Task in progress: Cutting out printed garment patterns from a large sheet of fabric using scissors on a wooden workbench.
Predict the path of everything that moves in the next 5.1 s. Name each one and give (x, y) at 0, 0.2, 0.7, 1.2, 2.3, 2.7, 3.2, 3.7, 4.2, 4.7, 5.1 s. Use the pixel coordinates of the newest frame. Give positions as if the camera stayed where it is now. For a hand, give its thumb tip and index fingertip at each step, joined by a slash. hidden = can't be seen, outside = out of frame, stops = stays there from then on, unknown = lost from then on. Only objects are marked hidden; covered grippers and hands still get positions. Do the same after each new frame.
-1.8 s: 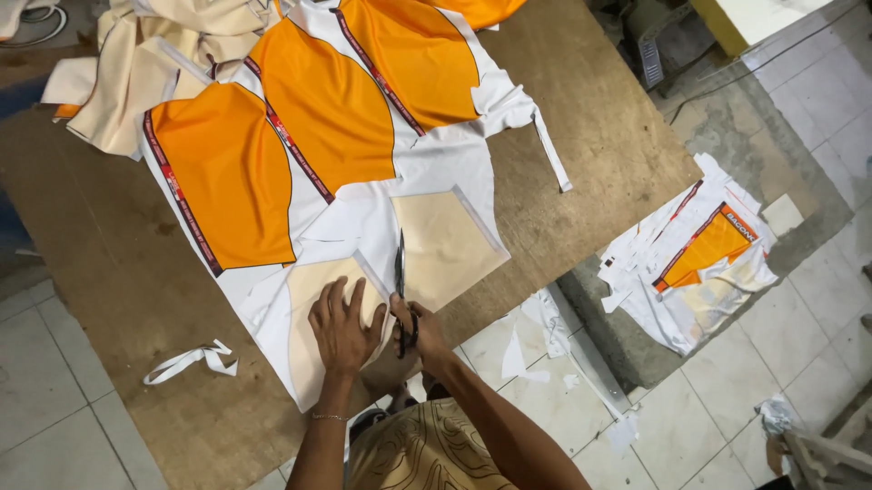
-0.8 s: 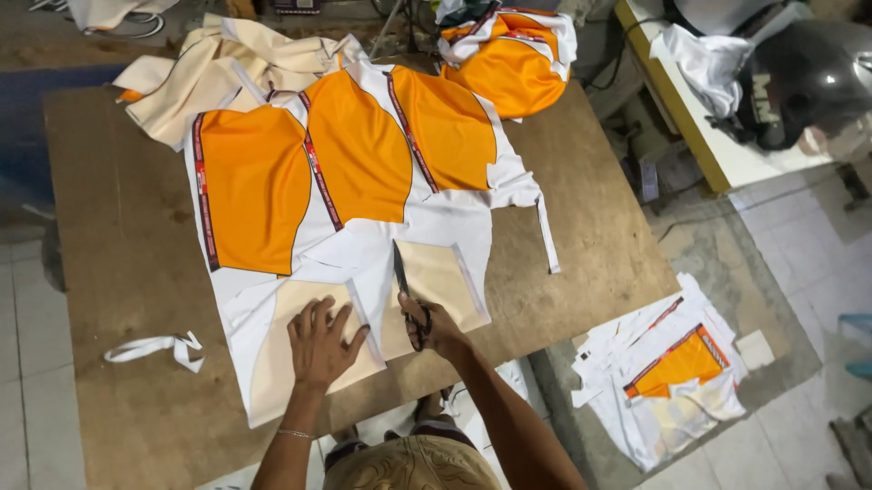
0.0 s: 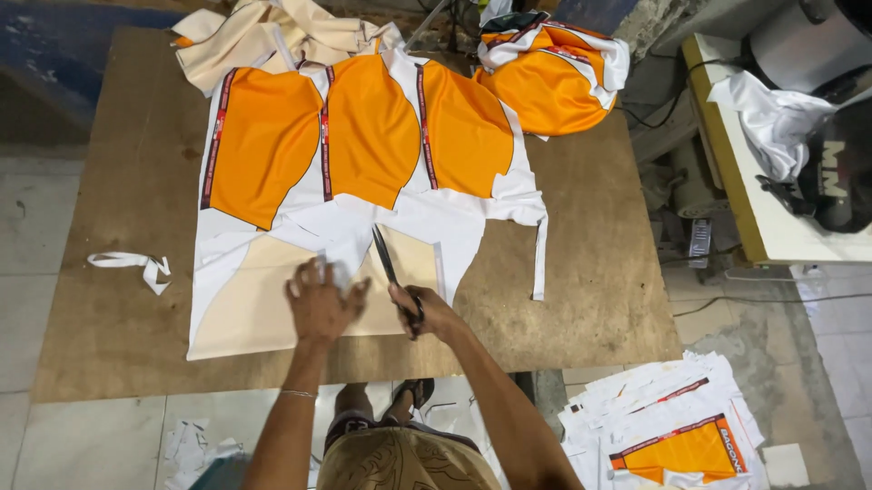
black-handled tailor scissors: (394, 279) (460, 334) (462, 366) (459, 368) (455, 340) (450, 319) (449, 301) (451, 291) (480, 241) (470, 240) (469, 250)
left hand: (360, 287)/(332, 266) (417, 309)/(405, 274) (425, 311)/(415, 271) stops
right hand: (385, 285)/(391, 305) (446, 362)/(466, 352) (443, 387)/(460, 386) (440, 386)/(455, 385) (428, 359)/(449, 365) (435, 350)/(449, 344) (441, 326)/(449, 324) (438, 301)/(445, 304) (505, 266)/(488, 233) (485, 257)/(481, 240) (478, 271)/(481, 258)

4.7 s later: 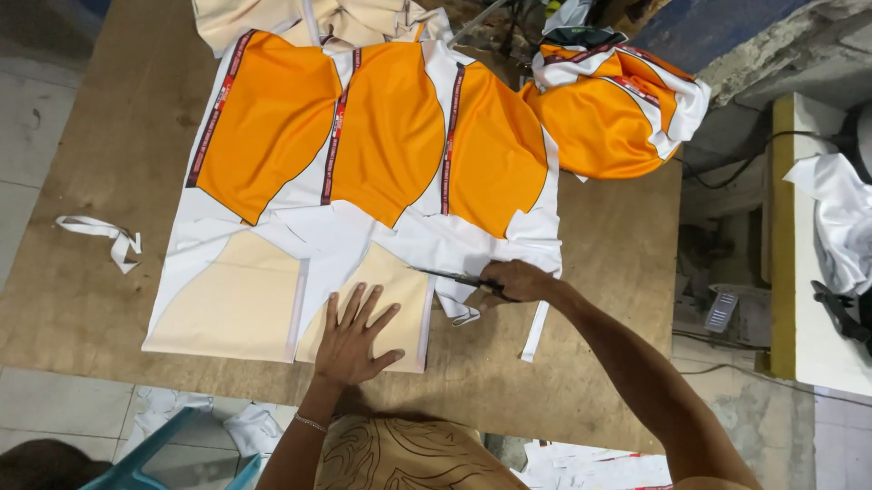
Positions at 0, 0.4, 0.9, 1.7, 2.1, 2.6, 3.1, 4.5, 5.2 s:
black-handled tailor scissors: (466, 280) (463, 292) (444, 279) (427, 262) (427, 264) (452, 288) (503, 205) (408, 328) (415, 334)
white fabric sheet with orange printed panels: (375, 177) (375, 177) (375, 177) (375, 177) (375, 177) (375, 177) (399, 173) (405, 172) (415, 174)
beige fabric panel: (379, 310) (379, 310) (379, 310) (379, 310) (366, 313) outside hidden hidden hidden
beige fabric panel: (234, 302) (234, 302) (234, 302) (234, 302) (234, 302) (234, 302) (284, 295) (342, 321) (357, 327)
left hand: (404, 354)/(400, 304) (403, 355)/(399, 305) (405, 355)/(399, 305) (404, 355)/(400, 305) (386, 321)/(390, 315) (311, 133)/(288, 110) (386, 260)/(369, 226) (300, 216)/(297, 216) (379, 237)/(381, 221)
right hand: (477, 306)/(480, 281) (466, 320)/(474, 301) (445, 306)/(455, 287) (437, 294)/(446, 270) (434, 301)/(450, 272) (456, 316)/(464, 291) (504, 233)/(515, 216) (401, 366)/(427, 341) (398, 367)/(429, 350)

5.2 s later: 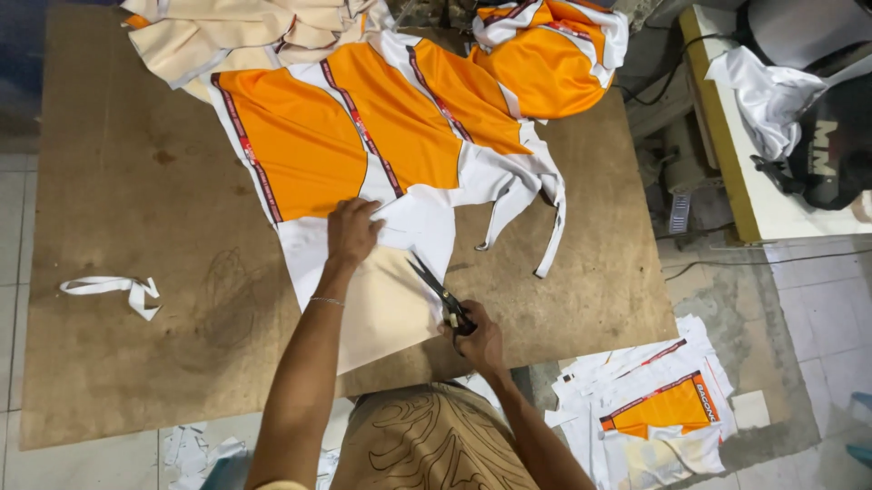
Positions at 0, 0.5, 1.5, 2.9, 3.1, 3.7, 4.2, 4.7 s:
black-handled tailor scissors: (444, 295) (450, 291) (478, 375) (446, 329) (440, 313) (439, 300) (439, 292) (454, 227)
left hand: (382, 220)/(380, 205) (378, 204)/(376, 203) (400, 295)/(380, 252) (408, 321)/(390, 271) (408, 320)/(389, 271) (411, 320)/(386, 267) (416, 322)/(388, 269) (437, 314)/(408, 287)
right hand: (439, 328)/(460, 306) (452, 327)/(459, 304) (468, 410)/(489, 396) (438, 359)/(453, 359) (427, 335)/(444, 334) (425, 316)/(441, 319) (429, 308)/(439, 305) (480, 255)/(460, 215)

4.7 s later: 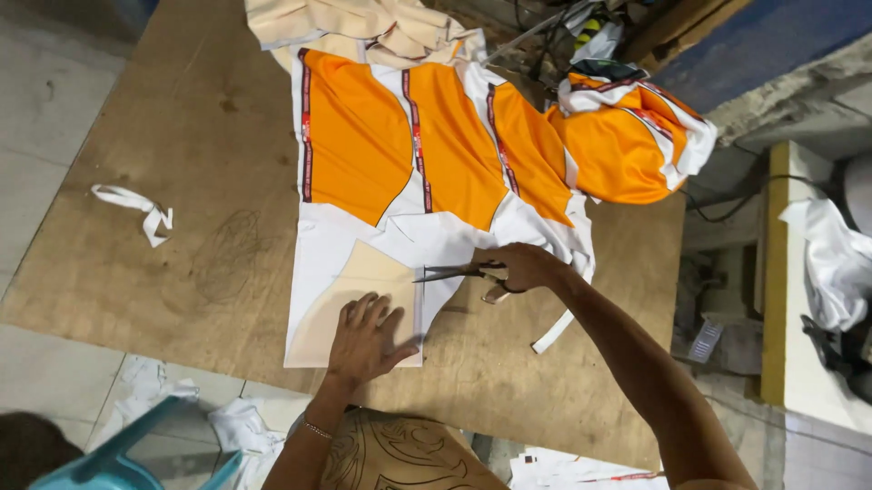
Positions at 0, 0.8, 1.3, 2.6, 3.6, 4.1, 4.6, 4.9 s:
black-handled tailor scissors: (466, 271) (455, 285) (436, 273) (383, 254) (351, 214) (415, 283) (339, 417) (276, 409)
left hand: (417, 350)/(401, 311) (418, 344)/(402, 309) (420, 344)/(402, 308) (418, 346)/(400, 309) (425, 338)/(402, 310) (313, 332)/(299, 307) (277, 342)/(282, 323) (272, 330)/(286, 305)
right hand: (480, 309)/(477, 261) (459, 303)/(462, 285) (440, 296)/(445, 279) (383, 272)/(405, 268) (362, 231)/(377, 224) (421, 316)/(420, 307) (337, 453)/(341, 448) (253, 446)/(260, 448)

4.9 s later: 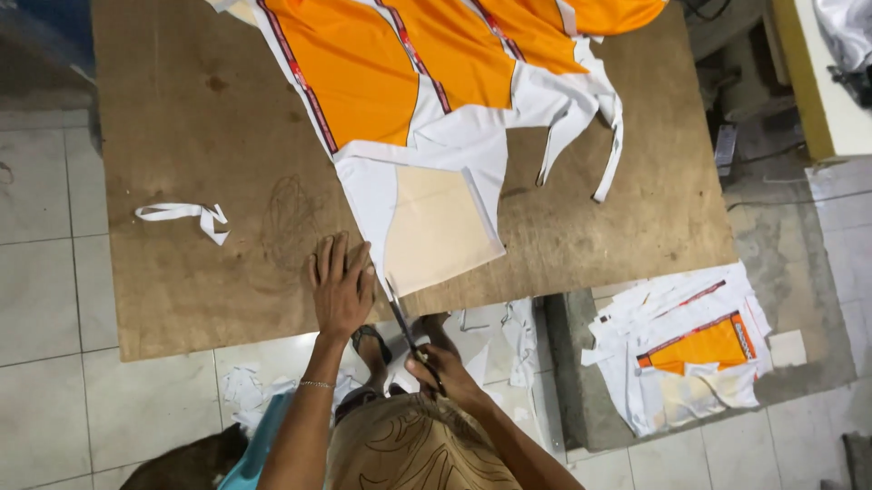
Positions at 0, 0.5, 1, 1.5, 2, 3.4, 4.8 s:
black-handled tailor scissors: (406, 331) (394, 338) (389, 327) (382, 293) (377, 270) (403, 223) (592, 228)
beige fabric panel: (439, 229) (439, 229) (439, 229) (439, 229) (439, 229) (439, 229) (390, 80)
white triangular fabric offcut: (368, 197) (369, 198) (367, 198) (367, 198) (369, 197) (368, 206) (148, 301)
left hand: (369, 269)/(368, 244) (364, 283)/(357, 260) (367, 263)/(356, 245) (375, 267)/(352, 235) (367, 265)/(351, 237) (369, 267)/(352, 244) (347, 53)/(359, 60)
right hand: (405, 364)/(407, 367) (394, 363)/(398, 379) (381, 345)/(385, 357) (370, 315)/(369, 332) (369, 281)/(360, 300) (400, 224)/(403, 247) (566, 254)/(567, 246)

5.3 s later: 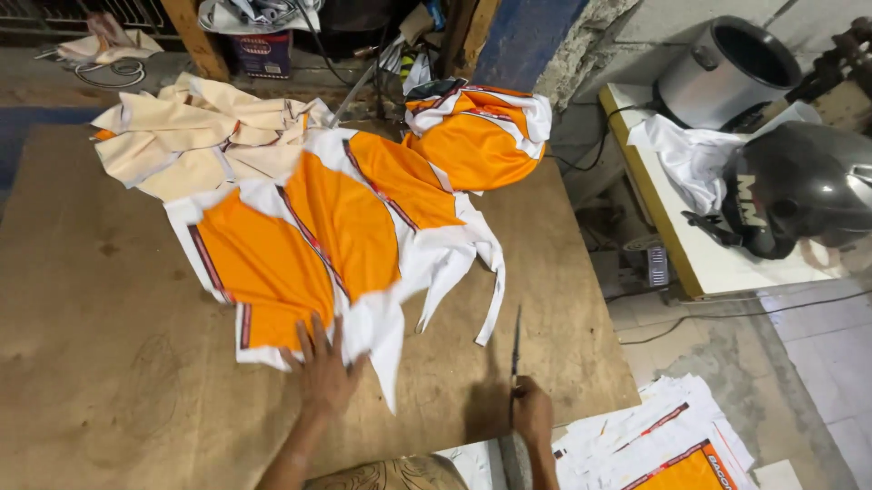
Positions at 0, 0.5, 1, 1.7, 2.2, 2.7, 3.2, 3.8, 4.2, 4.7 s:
black-handled tailor scissors: (515, 363) (513, 324) (518, 324) (513, 311) (513, 311) (513, 311) (529, 310) (484, 410) (462, 393) (526, 325)
white fabric sheet with orange printed panels: (347, 238) (263, 300) (282, 290) (279, 303) (281, 310) (282, 301) (283, 293) stops
left hand: (367, 351)/(337, 316) (259, 362)/(217, 338) (351, 351)/(322, 310) (236, 406)/(245, 390) (341, 450)/(351, 433) unknown
right hand: (508, 388)/(510, 381) (506, 346)/(519, 343) (523, 340)/(532, 323) (376, 377)/(383, 365) (363, 398)/(371, 360) (447, 363)/(451, 350) (510, 334)/(531, 330) (493, 445)/(493, 426) (483, 411)/(483, 410) (533, 347)/(535, 331)

